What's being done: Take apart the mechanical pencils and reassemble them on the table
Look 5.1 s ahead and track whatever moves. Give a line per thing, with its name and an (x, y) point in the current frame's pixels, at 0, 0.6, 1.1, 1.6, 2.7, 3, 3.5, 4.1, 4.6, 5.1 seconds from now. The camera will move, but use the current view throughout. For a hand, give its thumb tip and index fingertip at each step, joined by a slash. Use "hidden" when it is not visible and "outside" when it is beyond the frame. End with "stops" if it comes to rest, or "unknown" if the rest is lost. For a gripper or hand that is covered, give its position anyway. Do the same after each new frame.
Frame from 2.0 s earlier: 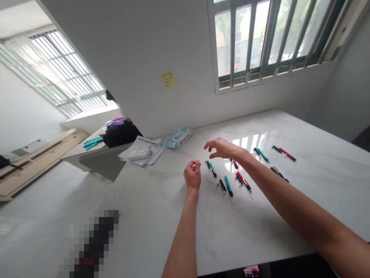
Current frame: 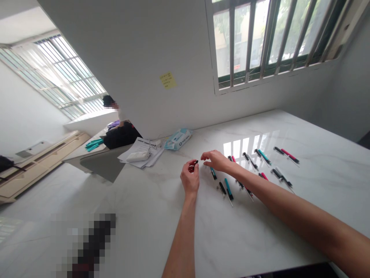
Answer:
right hand: (205, 163)/(201, 161) (201, 160)/(199, 156) (203, 153)/(201, 154) (201, 154)/(199, 155) (206, 159)/(200, 156) (204, 158)/(200, 155) (203, 158)/(200, 155) (203, 159)/(201, 157) (205, 160)/(203, 158) (204, 158)/(206, 162)

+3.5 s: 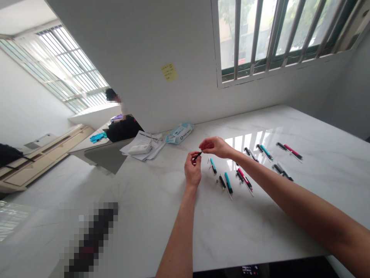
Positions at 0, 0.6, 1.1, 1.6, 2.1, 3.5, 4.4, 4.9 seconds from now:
teal pencil barrel with black clip: (213, 166) (213, 166) (213, 166) (213, 166) (213, 166) (214, 165) (197, 158) (199, 157)
small metal pencil tip: (201, 152) (202, 153) (204, 153) (204, 152) (204, 152) (194, 151) hidden hidden
right hand: (203, 152)/(200, 149) (203, 152)/(201, 150) (205, 154)/(203, 152) (203, 152)/(206, 156) (204, 151)/(209, 159) (217, 174)/(204, 159) (212, 167)/(210, 163) (207, 153)/(205, 149)

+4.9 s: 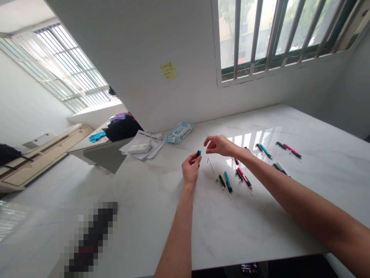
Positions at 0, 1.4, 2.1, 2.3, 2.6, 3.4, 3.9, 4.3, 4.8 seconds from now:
teal pencil barrel with black clip: (198, 157) (198, 157) (195, 158) (198, 157) (201, 156) (202, 157) (198, 156) (203, 158) (213, 163)
black pencil grip section: (197, 155) (195, 154) (192, 153) (196, 153) (199, 156) (199, 154) (195, 152) (202, 154) (215, 160)
thin white inner pencil tube: (212, 166) (212, 165) (208, 158) (216, 145) (215, 136) (203, 143) (196, 144) (208, 145) (226, 155)
tiny metal spring: (208, 161) (208, 161) (208, 161) (208, 161) (208, 161) (208, 161) (208, 161) (211, 151) (244, 153)
left hand: (202, 156)/(199, 153) (201, 155)/(197, 152) (198, 154)/(195, 152) (201, 155)/(197, 152) (205, 156)/(202, 153) (205, 155)/(202, 152) (201, 154)/(197, 151) (207, 157)/(204, 153) (217, 162)/(219, 159)
right hand: (206, 152)/(204, 148) (214, 159)/(209, 161) (211, 157)/(208, 158) (212, 140)/(207, 142) (209, 137)/(207, 137) (202, 154)/(198, 149) (211, 161)/(207, 164) (213, 151)/(211, 152) (243, 151)/(244, 149)

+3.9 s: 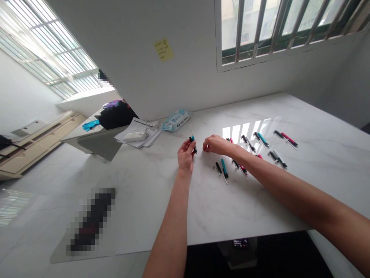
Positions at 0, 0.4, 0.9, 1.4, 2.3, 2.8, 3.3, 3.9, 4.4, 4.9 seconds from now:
teal pencil barrel with black clip: (194, 144) (199, 145) (209, 151) (213, 151) (214, 151) (215, 151) (221, 154) (213, 148) stops
black pencil grip section: (191, 140) (198, 142) (211, 148) (214, 148) (216, 148) (219, 149) (226, 151) (240, 129) (246, 129) (243, 138)
thin white inner pencil tube: (192, 131) (204, 133) (222, 143) (228, 144) (229, 145) (231, 147) (229, 144) (227, 140) stops
tiny metal spring: (204, 149) (208, 139) (241, 141) (241, 138) (238, 140) (235, 146) hidden hidden hidden hidden
left hand: (197, 142)/(193, 139) (203, 144)/(200, 141) (213, 150)/(215, 147) (218, 151)/(219, 148) (218, 151)/(220, 148) (221, 151)/(224, 149) (229, 153)/(229, 150) (217, 148)/(217, 145) stops
right hand: (208, 149)/(204, 152) (210, 139)/(207, 141) (240, 139)/(241, 138) (241, 140)/(240, 135) (238, 142)/(237, 138) (235, 149)/(233, 147) (229, 152)/(230, 150) (244, 132)/(243, 131) (245, 133)/(243, 131) (242, 140)/(236, 137)

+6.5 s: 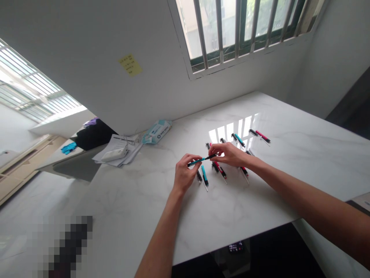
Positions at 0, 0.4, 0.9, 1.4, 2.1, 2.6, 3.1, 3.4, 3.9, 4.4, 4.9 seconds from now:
teal pencil barrel with black clip: (195, 162) (195, 162) (197, 163) (196, 163) (198, 163) (188, 157) stops
black pencil grip section: (211, 157) (207, 157) (208, 158) (219, 153) (209, 156) (192, 145) (192, 149) (192, 147) (193, 149) stops
left hand: (200, 162)/(203, 159) (201, 162)/(203, 159) (203, 162)/(205, 160) (201, 161)/(204, 159) (205, 162)/(205, 160) (192, 156)/(191, 154) stops
right hand: (212, 160)/(211, 157) (211, 156)/(211, 158) (209, 156)/(214, 160) (213, 156)/(212, 157) (207, 160)/(198, 159) (198, 148)/(193, 144) (193, 147)/(197, 146) (195, 147)/(191, 144) (195, 145)/(198, 145) (195, 147)/(193, 142) (197, 147)/(196, 147)

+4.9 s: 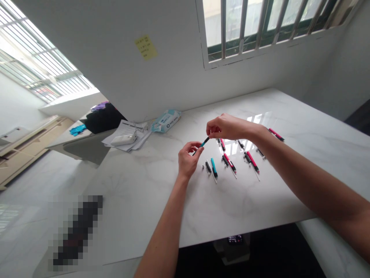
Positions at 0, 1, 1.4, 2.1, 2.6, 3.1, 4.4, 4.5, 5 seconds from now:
teal pencil barrel with black clip: (199, 148) (200, 147) (198, 147) (199, 147) (194, 150) (192, 137) (173, 150) (172, 150) (171, 153)
black pencil grip section: (206, 140) (206, 139) (205, 140) (207, 139) (201, 146) (203, 133) hidden hidden hidden
left hand: (203, 147)/(202, 145) (203, 146)/(203, 143) (202, 146)/(202, 143) (203, 146)/(203, 144) (193, 144)/(194, 140) (182, 141)/(182, 149) (173, 155)/(175, 154) (172, 154)/(174, 154) (173, 152)/(172, 149)
right hand: (211, 137)/(209, 137) (207, 138)/(210, 138) (208, 137)/(212, 138) (207, 135)/(214, 140) (202, 144)/(207, 147) (202, 131)/(208, 134) (220, 140)/(214, 135) stops

